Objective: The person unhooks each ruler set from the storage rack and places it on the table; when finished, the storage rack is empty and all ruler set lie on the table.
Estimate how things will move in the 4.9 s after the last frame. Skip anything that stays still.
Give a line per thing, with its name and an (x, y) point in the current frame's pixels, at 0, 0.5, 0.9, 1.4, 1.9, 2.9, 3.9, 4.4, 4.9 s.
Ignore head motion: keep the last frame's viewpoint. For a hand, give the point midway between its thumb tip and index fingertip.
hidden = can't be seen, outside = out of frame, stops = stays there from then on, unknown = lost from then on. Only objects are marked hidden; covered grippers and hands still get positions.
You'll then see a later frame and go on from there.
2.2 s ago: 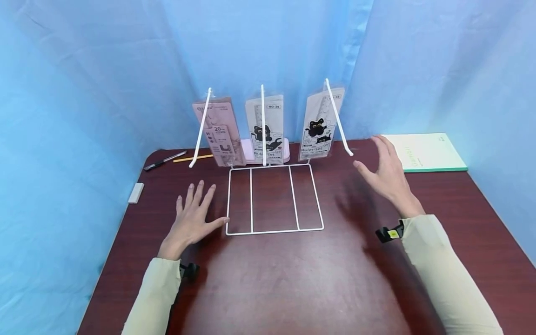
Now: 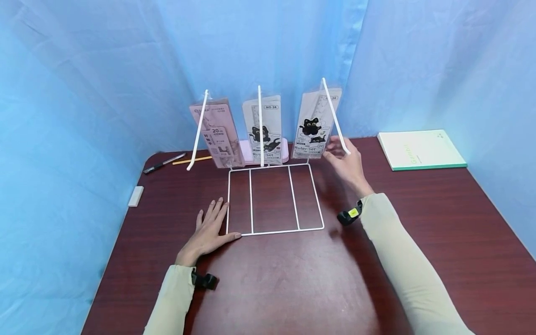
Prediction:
white ruler set packet with black cats: (316, 125) (315, 125) (317, 127) (319, 131) (321, 138) (324, 148) (328, 157) (329, 162) (331, 167)
right hand: (330, 146) (325, 151) (324, 155) (328, 159) (331, 164) (336, 175) (340, 182) (341, 186) (342, 190)

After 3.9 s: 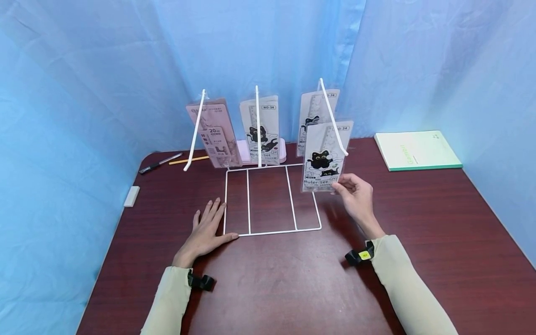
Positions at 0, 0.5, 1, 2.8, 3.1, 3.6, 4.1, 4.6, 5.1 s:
white ruler set packet with black cats: (325, 157) (327, 162) (329, 167) (335, 183) (336, 185) (343, 187) (358, 187) (367, 182) (368, 179)
right hand: (337, 182) (338, 187) (340, 191) (345, 208) (346, 210) (349, 212) (360, 213) (368, 212) (375, 210)

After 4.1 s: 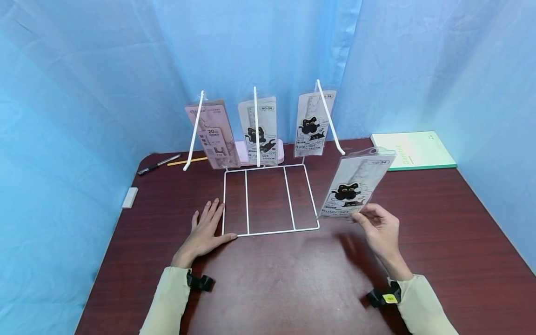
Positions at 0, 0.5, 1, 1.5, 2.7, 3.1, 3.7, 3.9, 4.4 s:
white ruler set packet with black cats: (355, 186) (364, 181) (365, 178) (359, 183) (347, 201) (345, 205) (340, 205) stops
right hand: (357, 212) (365, 211) (372, 209) (374, 209) (369, 218) (366, 218) (362, 220) stops

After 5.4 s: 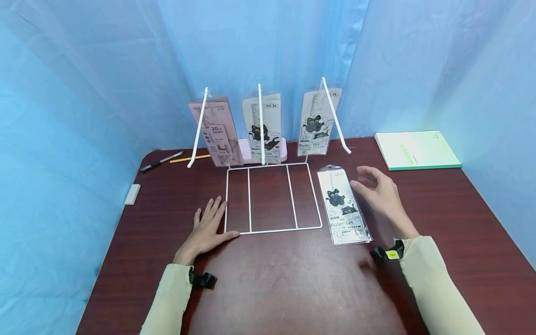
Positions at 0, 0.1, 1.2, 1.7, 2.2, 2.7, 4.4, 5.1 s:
white ruler set packet with black cats: (318, 123) (318, 123) (318, 123) (318, 123) (318, 123) (320, 126) (326, 141) (328, 148)
right hand: (358, 174) (357, 172) (337, 150) (330, 144) (326, 143) (329, 148) (336, 164) (339, 172)

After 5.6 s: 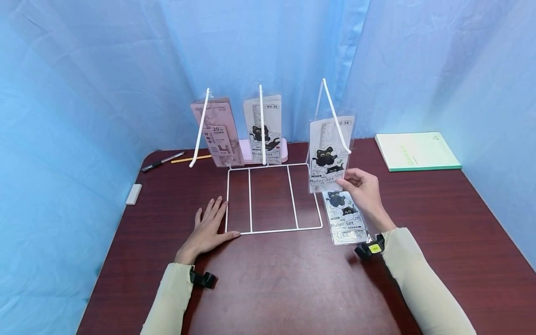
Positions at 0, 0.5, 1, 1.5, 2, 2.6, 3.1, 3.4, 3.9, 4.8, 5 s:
white ruler set packet with black cats: (330, 154) (332, 160) (334, 165) (335, 172) (337, 178) (340, 184) (344, 189) (350, 191) (372, 189) (392, 176) (392, 175)
right hand: (341, 178) (342, 183) (344, 189) (346, 194) (347, 199) (351, 207) (352, 211) (357, 213) (372, 216) (397, 205) (399, 204)

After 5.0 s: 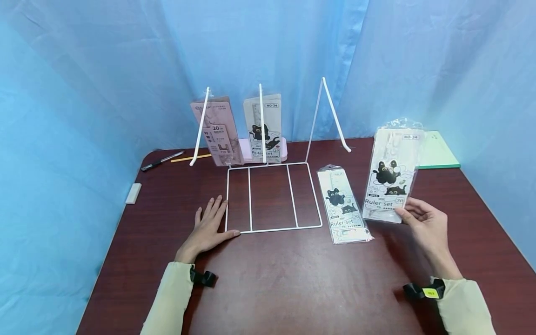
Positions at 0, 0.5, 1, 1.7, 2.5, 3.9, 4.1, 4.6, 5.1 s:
white ruler set packet with black cats: (392, 174) (391, 178) (387, 188) (378, 199) (372, 201) stops
right hand: (399, 203) (404, 202) (408, 206) (402, 212) (394, 214) (362, 179) (348, 172) (313, 162) (295, 156)

